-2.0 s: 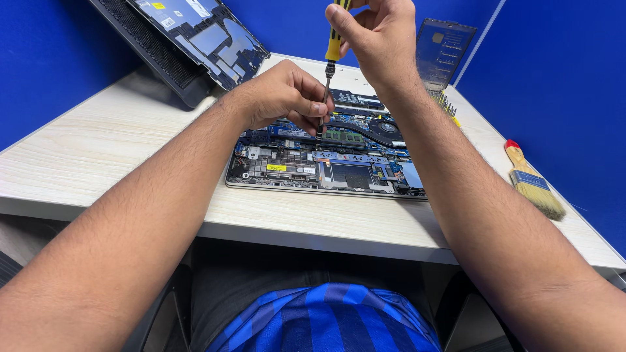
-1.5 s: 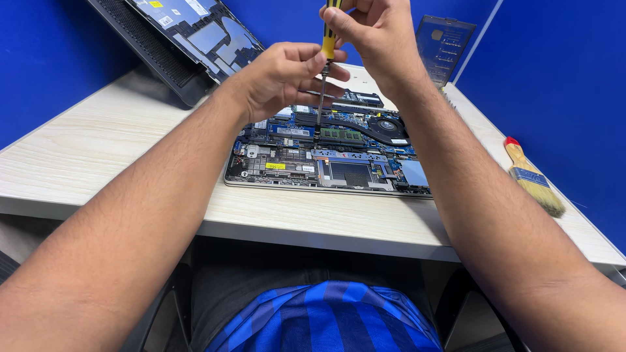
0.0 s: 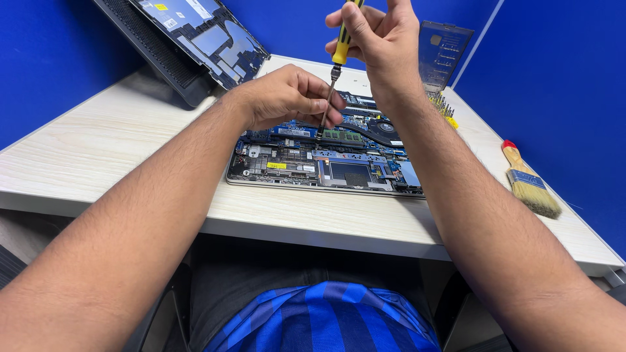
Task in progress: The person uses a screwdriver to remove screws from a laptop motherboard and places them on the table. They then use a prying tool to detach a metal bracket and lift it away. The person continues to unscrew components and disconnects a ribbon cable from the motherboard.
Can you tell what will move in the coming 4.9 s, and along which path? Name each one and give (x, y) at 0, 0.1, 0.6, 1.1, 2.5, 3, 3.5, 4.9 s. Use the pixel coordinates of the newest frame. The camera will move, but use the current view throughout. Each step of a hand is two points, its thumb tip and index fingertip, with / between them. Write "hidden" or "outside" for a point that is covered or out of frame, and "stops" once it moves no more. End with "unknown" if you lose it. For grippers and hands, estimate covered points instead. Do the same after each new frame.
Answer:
yellow and black screwdriver: (339, 58) (338, 58) (334, 61) (336, 58) (351, 47) (383, 34) (384, 34) (378, 37)
small dark screw: hidden hidden hidden hidden hidden (326, 120) (305, 103) (244, 144)
left hand: (330, 104)/(343, 104) (329, 105)/(337, 105) (329, 108)/(328, 104) (327, 100)/(339, 92) (331, 93)/(334, 95) (324, 126)/(323, 114) (303, 108)/(304, 100) (245, 147)/(251, 140)
right hand: (348, 10)/outside (347, 11)/outside (331, 34)/(333, 19) (334, 32)/(322, 27) (350, 15)/(336, 21) (395, 1)/(375, 11) (396, 0)/(376, 9) (391, 2)/(366, 14)

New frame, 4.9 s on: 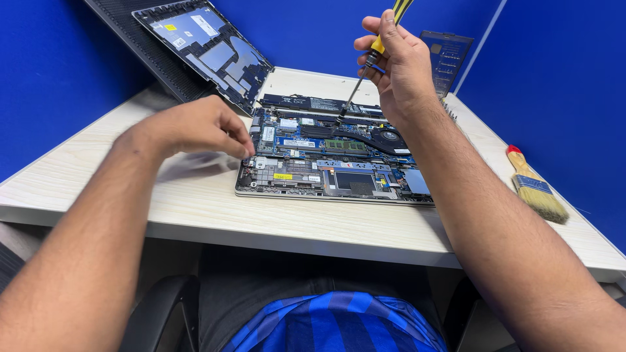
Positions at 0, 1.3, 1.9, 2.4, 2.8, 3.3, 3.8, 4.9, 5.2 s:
small dark screw: (249, 155) (199, 150) stops
left hand: (250, 158)/(255, 151) (209, 125)/(211, 120) (211, 125)/(225, 118) (219, 128)/(223, 123) (221, 127)/(228, 123) (224, 125)/(222, 121) (224, 119)/(223, 116) (225, 126)/(231, 120) (225, 125)/(232, 118)
right hand: (389, 15)/(365, 26) (383, 18)/(359, 28) (384, 16)/(357, 33) (385, 16)/(358, 32) (383, 17)/(359, 32) (383, 16)/(359, 31) (383, 15)/(357, 30) (382, 18)/(358, 35) (374, 19)/(351, 38)

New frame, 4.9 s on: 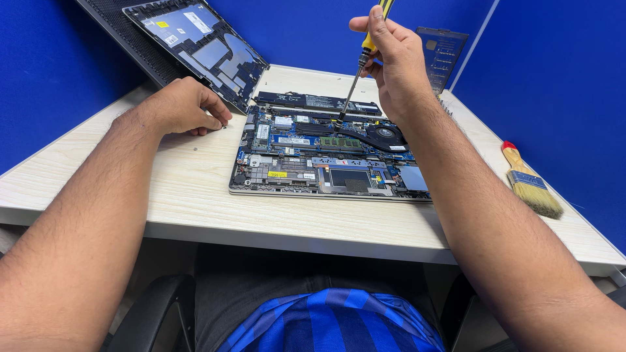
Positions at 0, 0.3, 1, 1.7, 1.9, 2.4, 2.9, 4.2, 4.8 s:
yellow and black screwdriver: (369, 45) (364, 49) (371, 49) (355, 71) (355, 72) (351, 73) (356, 69) stops
left hand: (222, 125)/(228, 118) (222, 124)/(229, 116) (365, 102)/(373, 91) (347, 117)/(352, 112) (346, 119)/(350, 115) (345, 120)/(349, 117) (346, 124)/(343, 120) (355, 94)/(334, 72) (349, 107)/(356, 98)
right hand: (378, 16)/(354, 33) (369, 17)/(347, 37) (370, 22)/(378, 23) (352, 46)/outside (350, 48)/outside (348, 50)/outside (359, 48)/outside (355, 38)/(358, 23) (362, 35)/(361, 22)

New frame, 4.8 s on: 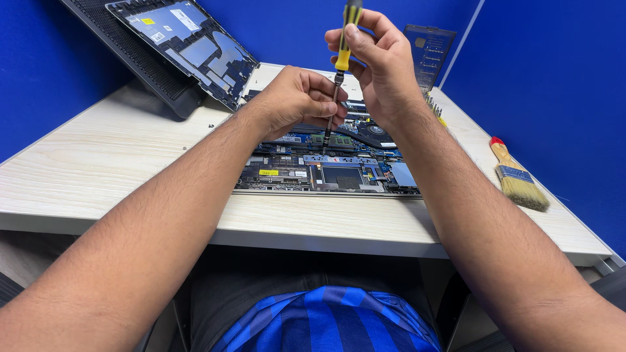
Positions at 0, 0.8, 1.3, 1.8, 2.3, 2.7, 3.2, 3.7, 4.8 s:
yellow and black screwdriver: (342, 65) (345, 65) (363, 51) (372, 46) (376, 49) (375, 49) (375, 49) (370, 65) (378, 67)
small dark screw: hidden hidden hidden (322, 135) (184, 148) (185, 150) (185, 148) hidden (178, 149)
left hand: (338, 104)/(346, 95) (340, 111)/(340, 106) (322, 125)/(320, 118) (322, 141)/(317, 132) (185, 153)/(185, 144) (184, 154)/(188, 143) (183, 150)/(187, 141) (335, 102)/(335, 87) (374, 116)/(373, 110)
right hand: (350, 31)/(349, 19) (348, 32)/(337, 25) (375, 17)/(363, 15) (386, 13)/(376, 18) (390, 15)/(381, 21) (390, 17)/(380, 20) (386, 17)/(378, 20) (366, 34)/(380, 12) (378, 41)/outside

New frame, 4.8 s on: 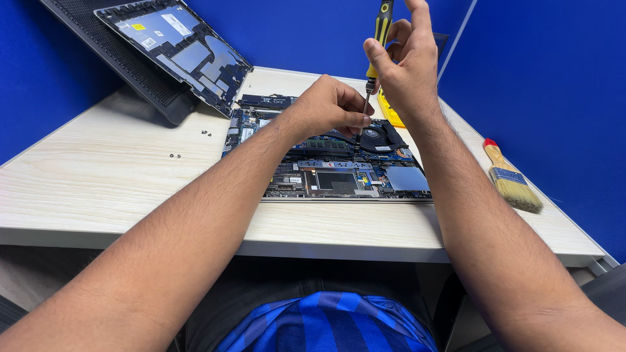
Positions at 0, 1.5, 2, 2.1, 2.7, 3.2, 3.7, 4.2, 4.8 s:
left hand: (369, 119)/(369, 113) (368, 120)/(369, 115) (370, 121)/(369, 116) (370, 122)/(370, 117) (377, 71)/(390, 70) (386, 88)/(372, 78) (370, 101)/(375, 103) (373, 94)/(379, 96) (386, 83)/(370, 80)
right hand: (372, 45)/(399, 1) (371, 49)/(400, 4) (376, 49)/(401, 1) (376, 50)/outside (395, 16)/outside (379, 27)/(398, 1) (375, 26)/outside (387, 25)/outside (387, 20)/(392, 0)

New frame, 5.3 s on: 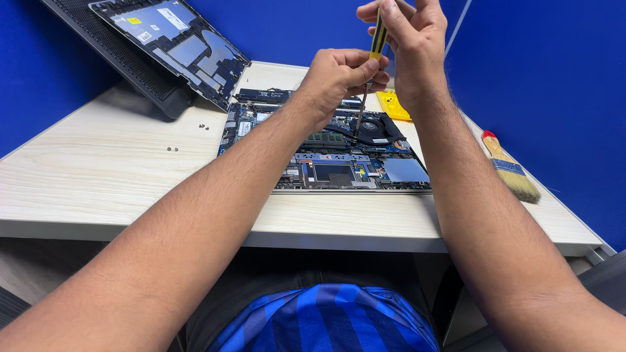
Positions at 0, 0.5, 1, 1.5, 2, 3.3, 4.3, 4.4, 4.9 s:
yellow and black screwdriver: (375, 59) (375, 61) (375, 61) (376, 62) (375, 62) (378, 63) (403, 43) stops
left hand: (378, 60)/(386, 64) (384, 59)/(383, 63) (374, 57)/(384, 64) (379, 64)/(383, 66) (377, 62)/(380, 64) (375, 88)/(372, 61) (342, 141)/(344, 127) (346, 141)/(344, 129) (337, 134)/(335, 127)
right hand: (387, 7)/outside (387, 1)/outside (384, 2)/outside (390, 2)/outside (390, 3)/outside (379, 11)/outside outside/(416, 3) stops

